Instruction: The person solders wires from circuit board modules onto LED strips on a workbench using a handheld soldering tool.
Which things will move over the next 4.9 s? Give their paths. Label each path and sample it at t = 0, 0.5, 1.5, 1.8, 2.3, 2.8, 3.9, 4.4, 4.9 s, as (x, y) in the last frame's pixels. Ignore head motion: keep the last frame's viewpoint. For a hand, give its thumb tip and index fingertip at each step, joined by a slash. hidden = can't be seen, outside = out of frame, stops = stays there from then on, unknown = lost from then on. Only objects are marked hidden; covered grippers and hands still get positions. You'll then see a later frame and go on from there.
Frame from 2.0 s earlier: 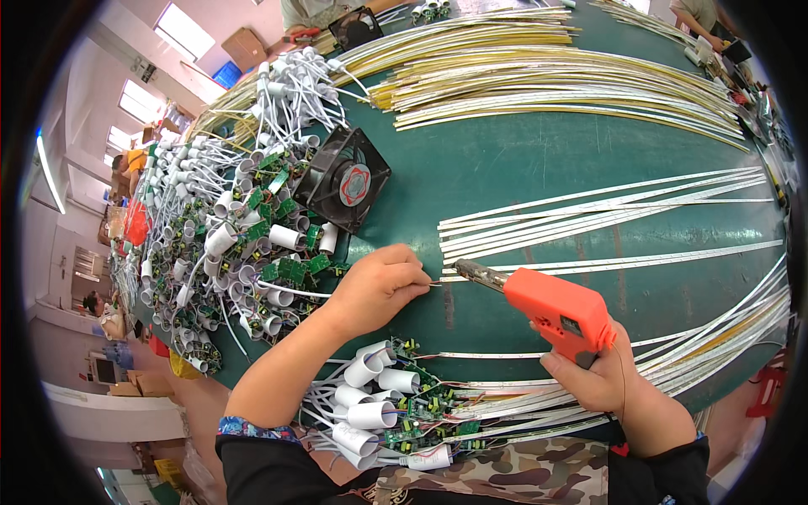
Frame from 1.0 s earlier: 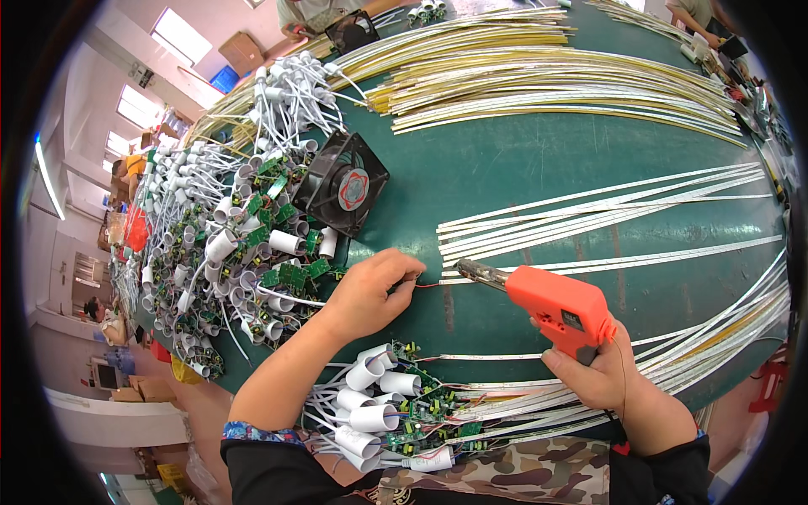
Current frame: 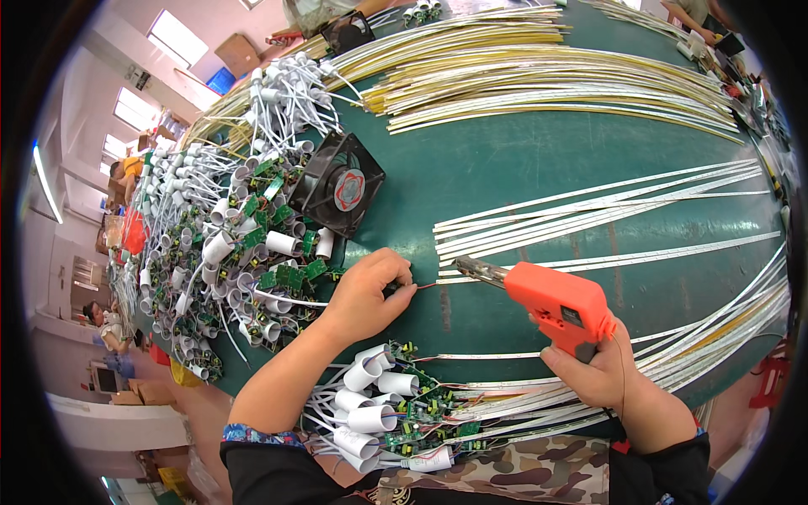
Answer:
circuit board module with white cap: (391, 289) hidden hidden hidden hidden hidden (351, 296) (349, 296) (403, 287)
left hand: (404, 288)/(407, 281) (414, 294)/(424, 283) (417, 295)/(428, 286) (417, 294)/(428, 285) (421, 293)/(429, 281) (420, 291)/(423, 282) (420, 293)/(431, 283) (418, 293)/(430, 284) (398, 302)/(404, 274)
right hand: (545, 354)/(551, 302) (542, 357)/(544, 308) (537, 359)/(539, 313) (540, 356)/(544, 312) (543, 356)/(548, 309) (543, 357)/(546, 307) (539, 364)/(542, 317) (542, 357)/(546, 313) (545, 361)/(552, 301)

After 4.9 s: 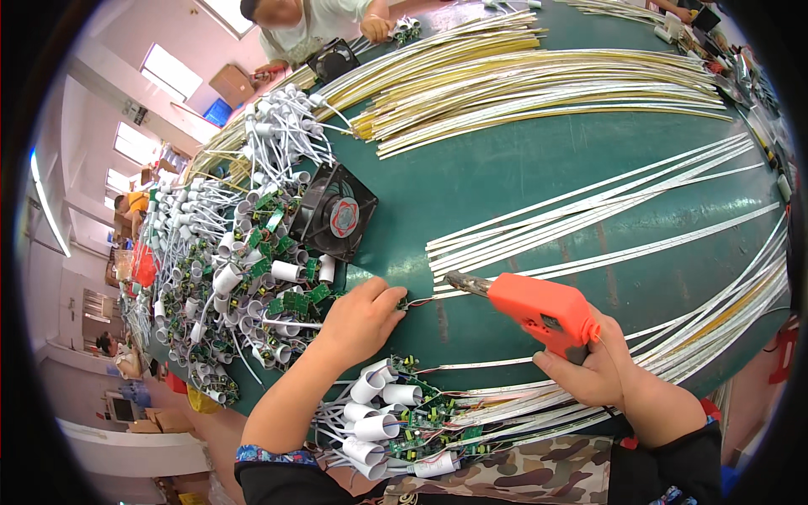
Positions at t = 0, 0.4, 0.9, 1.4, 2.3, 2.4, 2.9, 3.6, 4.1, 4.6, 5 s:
orange soldering gun: (540, 308) (602, 272) (603, 267) (599, 265) (613, 280) (583, 319) (603, 291) (653, 234) (587, 273) (540, 300) (533, 308)
circuit board module with white cap: (401, 303) (398, 371) (377, 391) (357, 381) stops
circuit board module with white cap: hidden hidden (281, 331) (282, 330) (434, 373) (464, 378) (472, 392) (344, 351) (404, 302) (412, 286) hidden
white LED strip: (611, 260) (574, 319) (569, 339) (618, 314) stops
left hand: (399, 318)/(401, 291) (418, 396)/(426, 353) (393, 397)/(393, 371) (309, 356)/(299, 338) (427, 320)/(462, 301) (470, 321)/(503, 310) (520, 346)/(529, 346) (371, 292)/(367, 287) (426, 311)/(421, 313) (429, 291)/(421, 296) (429, 291)/(420, 295)
right hand: (538, 363)/(541, 305) (589, 337)/(590, 264) (592, 328)/(596, 267) (587, 330)/(590, 267) (555, 344)/(558, 297) (537, 348)/(538, 292) (536, 346)/(548, 328) (596, 304)/(605, 289) (564, 343)/(560, 280) (536, 353)/(528, 314) (531, 362)/(527, 331)

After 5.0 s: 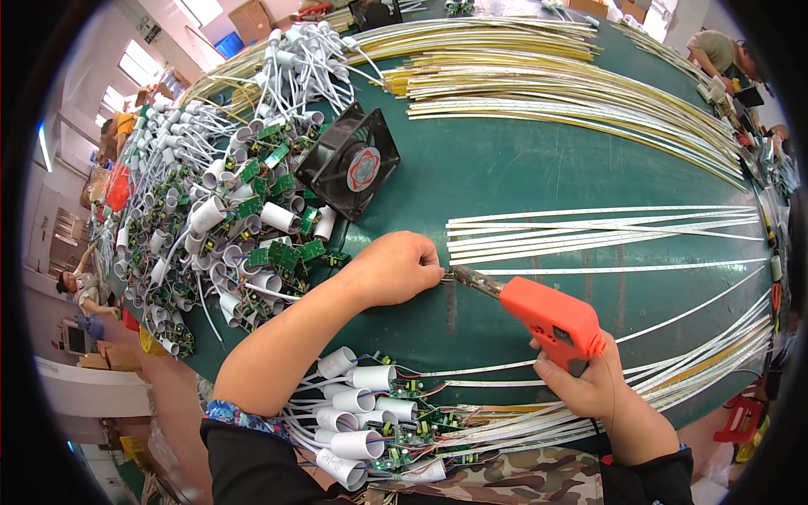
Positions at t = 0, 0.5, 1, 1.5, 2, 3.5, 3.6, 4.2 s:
orange soldering gun: (550, 314) (564, 310) (568, 310) (570, 310) (561, 308) (551, 309) (557, 308) (564, 308)
right hand: (539, 369)/(540, 337) (549, 367)/(549, 329) (554, 366)/(553, 326) (555, 366)/(558, 324) (552, 363)/(548, 316) (541, 367)/(544, 322) (543, 366)/(546, 321) (552, 364)/(552, 323)

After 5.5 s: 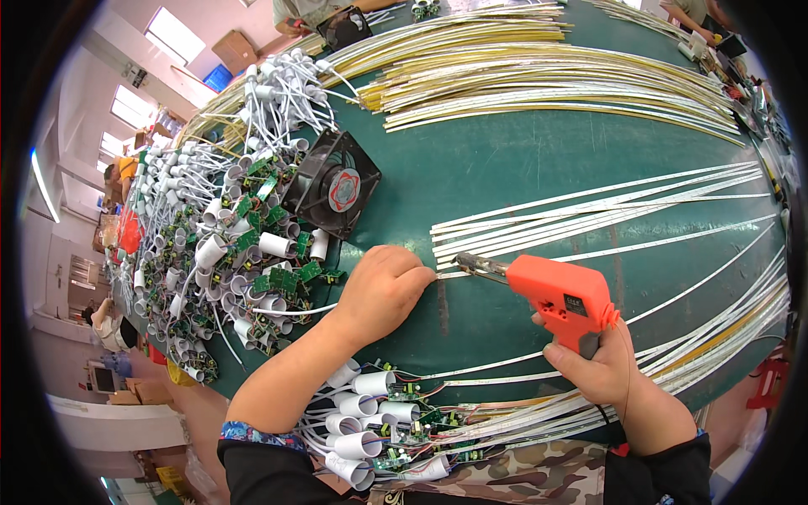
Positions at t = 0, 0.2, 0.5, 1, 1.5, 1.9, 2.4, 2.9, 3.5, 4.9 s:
orange soldering gun: (558, 293) (549, 300) (540, 303) (537, 306) (554, 303) (556, 301) (566, 298) (622, 279) (646, 272) (645, 264)
circuit board module with white cap: hidden hidden hidden (347, 295) (347, 296) (347, 296) (375, 304) (410, 312) (356, 369) (362, 352)
white LED strip: (611, 251) (611, 251) (611, 251) (611, 251) (611, 251) (611, 251) (611, 251) (576, 283) (672, 301) (672, 301)
left hand: (423, 284)/(429, 277) (421, 287)/(431, 278) (420, 288)/(431, 279) (422, 290)/(431, 280) (423, 290)/(431, 279) (422, 290)/(430, 281) (418, 290)/(428, 273) (398, 332)/(408, 303) (337, 391)/(341, 363) (385, 326)/(409, 293)
right hand: (553, 353)/(547, 292) (546, 358)/(542, 308) (537, 362)/(538, 312) (535, 364)/(535, 321) (546, 362)/(545, 323) (549, 360)/(548, 316) (555, 359)/(556, 314) (600, 348)/(610, 284) (614, 345)/(628, 276) (608, 333)/(609, 279)

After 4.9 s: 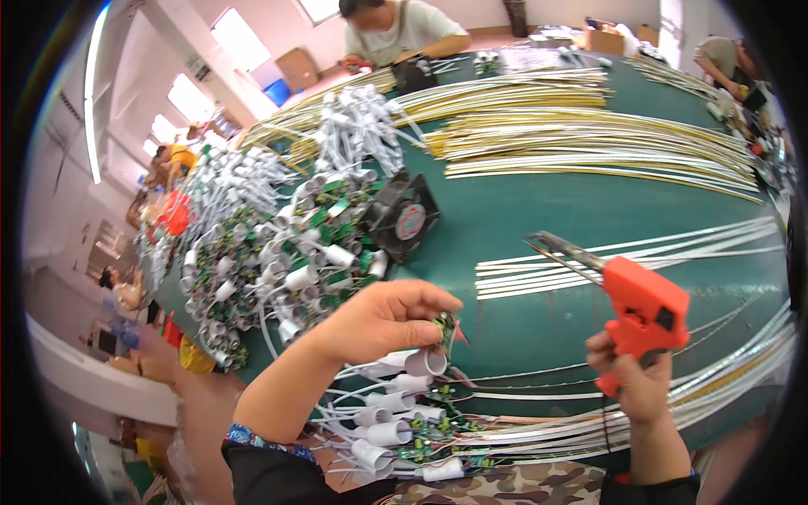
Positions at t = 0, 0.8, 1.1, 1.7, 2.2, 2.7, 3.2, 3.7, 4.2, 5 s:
orange soldering gun: (644, 302) (610, 354) (627, 321) (620, 306) (617, 299) (626, 301) (623, 307) (590, 312) (559, 328) (565, 328)
circuit board module with white cap: (432, 352) (502, 394) (494, 397) (498, 388) (523, 372) (433, 298) (444, 305) (449, 298) stops
left hand: (433, 329)/(456, 307) (544, 361)/(552, 364) (545, 367)/(546, 368) (547, 351)/(542, 357) (555, 346)/(549, 342) (459, 311)/(451, 304) (462, 316)/(452, 317) (466, 301)/(456, 305) stops
right hand: (609, 357)/(614, 314) (548, 376)/(565, 341) (561, 369)/(570, 356) (570, 347)/(582, 330) (568, 350)/(582, 318) (583, 356)/(590, 342) (581, 362)/(590, 335) (570, 362)/(575, 318) (549, 373)/(552, 344) (552, 376)/(559, 342)

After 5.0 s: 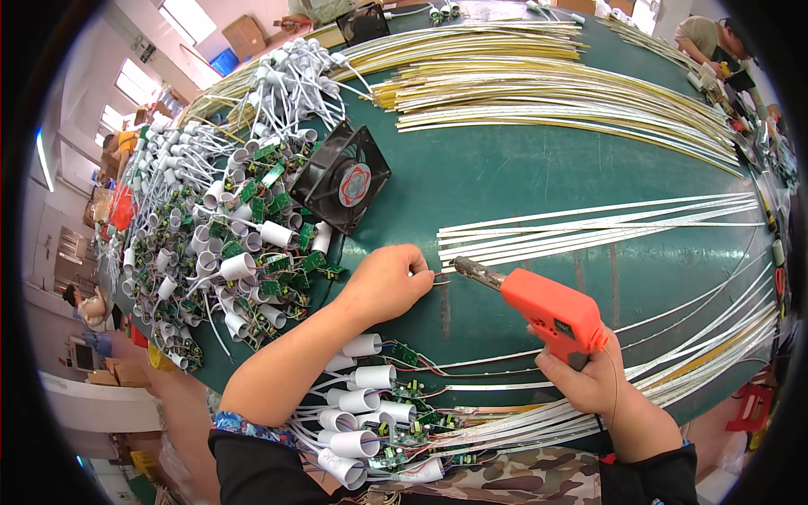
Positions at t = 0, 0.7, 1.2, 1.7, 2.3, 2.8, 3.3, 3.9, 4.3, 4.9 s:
orange soldering gun: (552, 306) (556, 303) (547, 304) (535, 305) (550, 302) (560, 300) (551, 301) (535, 307) (551, 302) (561, 305)
left hand: (429, 277)/(417, 280) (429, 287)/(425, 279) (427, 272)/(418, 273) (429, 271)/(420, 271) (430, 271)/(419, 271) (427, 272)/(422, 268) (423, 281)/(437, 271) (424, 282)/(436, 273) (425, 281)/(437, 272) (413, 290)/(420, 267)
right hand: (540, 362)/(545, 323) (547, 360)/(552, 312) (541, 361)/(546, 308) (530, 357)/(538, 305) (541, 360)/(546, 317) (547, 356)/(556, 304) (543, 357)/(548, 309) (533, 361)/(538, 311) (544, 359)/(549, 308) (551, 363)/(560, 305)

